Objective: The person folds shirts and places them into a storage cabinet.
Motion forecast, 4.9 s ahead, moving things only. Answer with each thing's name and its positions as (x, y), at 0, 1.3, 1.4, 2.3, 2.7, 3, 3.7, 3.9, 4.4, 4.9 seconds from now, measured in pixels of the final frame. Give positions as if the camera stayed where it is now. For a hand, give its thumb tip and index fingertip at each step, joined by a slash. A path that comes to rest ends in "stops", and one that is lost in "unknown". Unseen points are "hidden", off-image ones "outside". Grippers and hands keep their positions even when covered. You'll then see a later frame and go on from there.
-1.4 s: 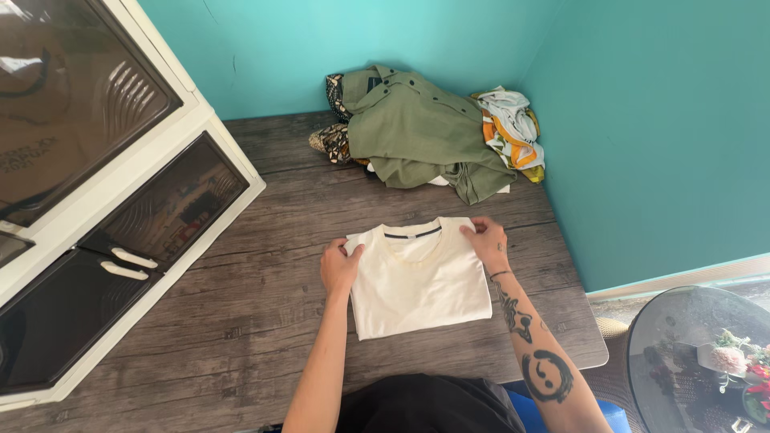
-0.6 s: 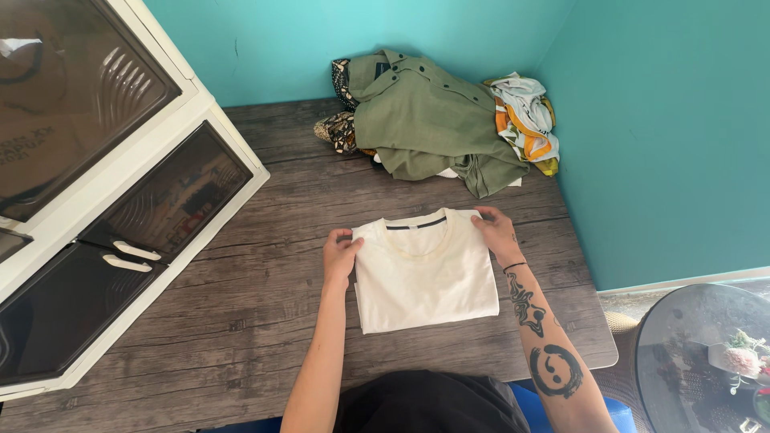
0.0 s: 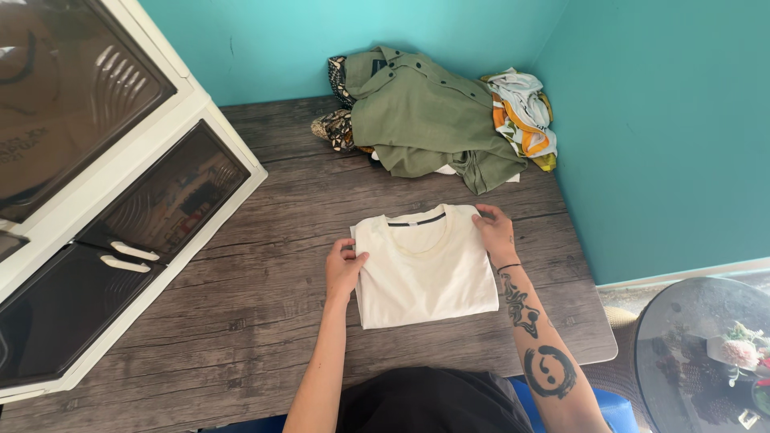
cream folded T-shirt: (425, 268) (428, 272) (426, 275) (418, 277) (412, 269) (362, 290) stops
small smoky cabinet door: (66, 313) (66, 313) (66, 313) (66, 313) (66, 313) (66, 313) (66, 313) (65, 335) outside outside
small smoky cabinet door: (176, 194) (176, 194) (176, 194) (176, 194) (176, 194) (176, 194) (176, 194) (175, 204) (273, 169) (280, 162)
left hand: (367, 254)/(355, 242) (363, 293)/(349, 284) (365, 304)/(347, 288) (399, 326)/(396, 305) (398, 283)/(371, 253) (337, 307)/(296, 287) (151, 312)/(103, 303) (140, 308)/(102, 293) outside outside
right hand: (474, 217)/(477, 208) (490, 263)/(503, 250) (490, 270)/(501, 258) (463, 272)/(472, 248) (425, 260)/(442, 226) (377, 272)/(392, 231) (143, 300)/(140, 260) (124, 306)/(119, 268) (312, 205)/(319, 199) (333, 186)/(330, 170)

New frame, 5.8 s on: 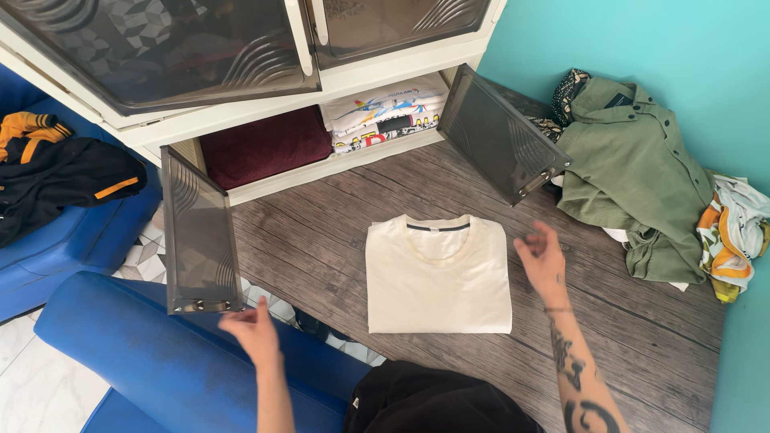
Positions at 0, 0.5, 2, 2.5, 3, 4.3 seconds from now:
cream folded T-shirt: (438, 277) (432, 274) (354, 156) (353, 127) (363, 135) (388, 100)
left hand: (262, 298)/(237, 305) (391, 286)/(370, 272) (279, 161)/(269, 144) (267, 114)/(256, 98) (274, 95)/(282, 85) (388, 316)/(392, 297)
right hand: (516, 243)/(536, 224) (490, 289)/(506, 285) (433, 115)/(426, 96) (423, 65)/(408, 62) (406, 54)/(404, 49) (520, 190)/(547, 167)

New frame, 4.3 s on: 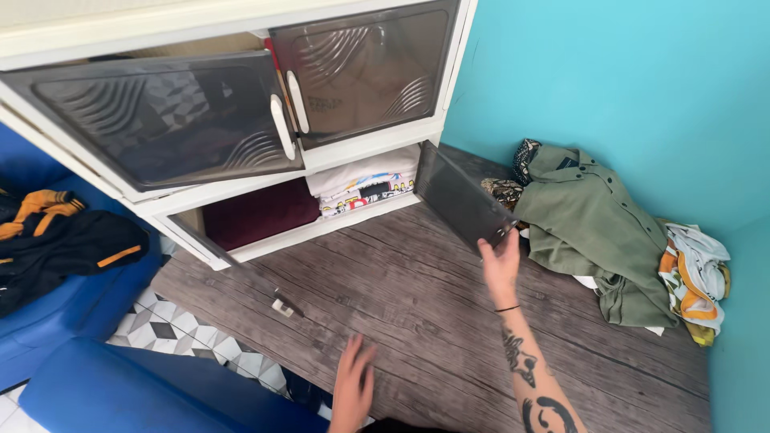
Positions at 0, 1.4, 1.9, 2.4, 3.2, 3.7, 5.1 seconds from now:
small smoky cabinet door: (463, 198) (371, 167) stops
large smoky cabinet door: (162, 123) (160, 114) (152, 101) (183, 107) (183, 107) hidden hidden
olive green button shirt: (590, 229) (590, 229) (590, 229) (590, 229) (590, 229) (588, 217) (765, 197)
white knit sweater: (585, 281) (585, 281) (585, 281) (585, 281) (585, 281) (585, 281) (518, 286)
left hand: (369, 369)/(372, 350) (341, 172)/(285, 164) (340, 164)/(318, 126) (416, 327)/(417, 308) (414, 327)/(414, 307) (407, 318)/(407, 301) (451, 324)/(447, 295)
right hand: (480, 242)/(501, 222) (423, 346)/(422, 330) (424, 347)/(422, 330) (427, 346)/(424, 327) (517, 305)/(521, 294) (600, 287)/(615, 270) (561, 294)/(581, 280)

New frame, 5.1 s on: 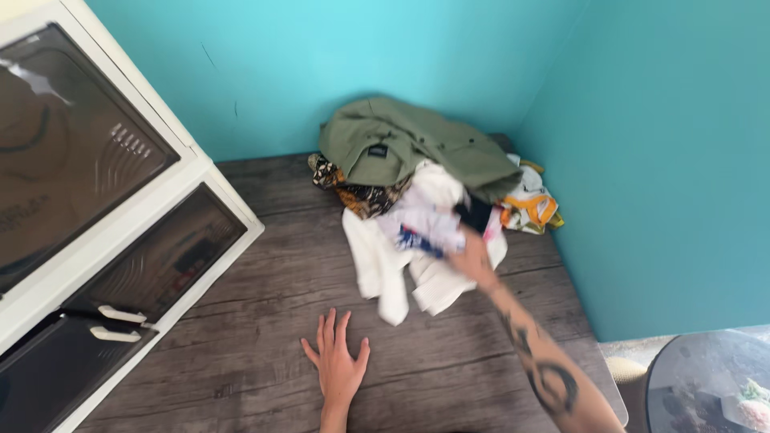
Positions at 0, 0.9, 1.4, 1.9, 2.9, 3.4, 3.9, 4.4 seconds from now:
olive green button shirt: (415, 142) (415, 142) (415, 142) (415, 142) (415, 142) (445, 150) (476, 24) (480, 136)
brown batik patterned garment: (361, 196) (361, 196) (361, 196) (361, 196) (361, 196) (335, 110) outside (461, 184)
white knit sweater: (403, 265) (395, 291) (398, 276) (411, 247) (305, 184) (284, 182) (387, 180) (377, 183)
black garment: hidden (475, 218) (475, 218) (475, 218) (475, 218) (383, 198) (428, 57) (470, 215)
red, white and blue jersey: (436, 225) (476, 122) (493, 133) (493, 133) (493, 133) (493, 133) (493, 133) hidden
white and yellow geometric jersey: (529, 202) (529, 202) (522, 236) (493, 332) (480, 334) (484, 334) (485, 335) (488, 325)
left hand: (365, 340)/(347, 314) (379, 341)/(355, 309) (422, 340)/(390, 285) (425, 282)/(424, 245) (406, 244)/(383, 203) (327, 138)/(307, 109) outside (422, 280)/(427, 251)
right hand: (442, 246)/(450, 224) (500, 176)/(515, 163) (503, 265)/(500, 270) (450, 381)/(475, 382) (442, 381)/(461, 387) (443, 383)/(463, 387) (444, 387)/(458, 387) (449, 374)/(459, 372)

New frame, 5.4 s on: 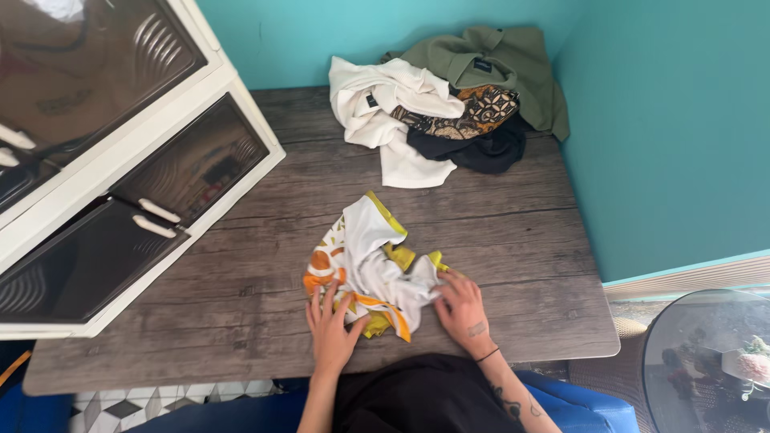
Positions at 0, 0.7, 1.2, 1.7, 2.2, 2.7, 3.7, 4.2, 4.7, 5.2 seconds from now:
white and yellow geometric jersey: (373, 267) (414, 256) (422, 285) (406, 295) (365, 292) (310, 300) (391, 187) (390, 232) (397, 243) (397, 255)
left hand: (360, 316)/(349, 296) (318, 263)/(326, 257) (411, 332)/(413, 299) (368, 297)/(374, 280) (290, 292)/(284, 269) (106, 244)/(111, 223) (237, 271)/(253, 252) (313, 304)/(299, 290) (337, 323)/(336, 319) (264, 373)/(262, 366)
right hand: (434, 301)/(437, 286) (523, 219)/(504, 221) (491, 231)/(469, 222) (400, 328)/(400, 296) (463, 300)/(448, 294) (495, 345)/(481, 331) (534, 251)/(537, 238) (524, 308)/(525, 292) (539, 323)/(541, 311) (555, 327)/(548, 314)

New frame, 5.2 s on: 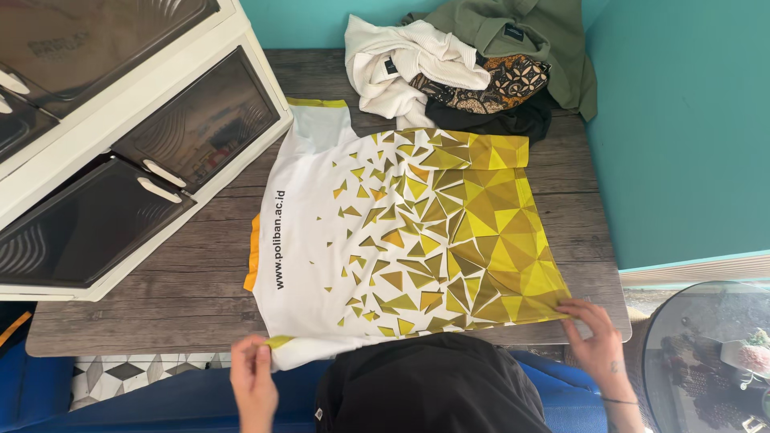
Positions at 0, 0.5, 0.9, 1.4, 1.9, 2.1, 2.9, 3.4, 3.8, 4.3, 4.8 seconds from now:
white and yellow geometric jersey: (407, 238) (403, 214) (401, 210) (406, 214) (393, 219) (390, 219) (389, 220) (398, 220) (412, 226) (418, 230) (416, 231)
left hand: (266, 348)/(264, 341) (262, 213)/(247, 196) (297, 277)/(268, 265) (271, 276)/(263, 276) (259, 283)/(247, 277) (279, 254)/(264, 232) (354, 271)/(351, 253) (350, 280)/(324, 248) (326, 304)/(290, 277) (306, 305)/(269, 290) (305, 306)/(266, 291)
right hand: (564, 321)/(559, 308) (542, 239)/(552, 218) (541, 255)/(559, 235) (560, 270)/(568, 267) (540, 261)/(550, 253) (521, 248)/(535, 238) (445, 272)/(445, 254) (493, 272)/(514, 242) (513, 287)/(539, 257) (367, 240)/(367, 218) (308, 220)/(308, 214)

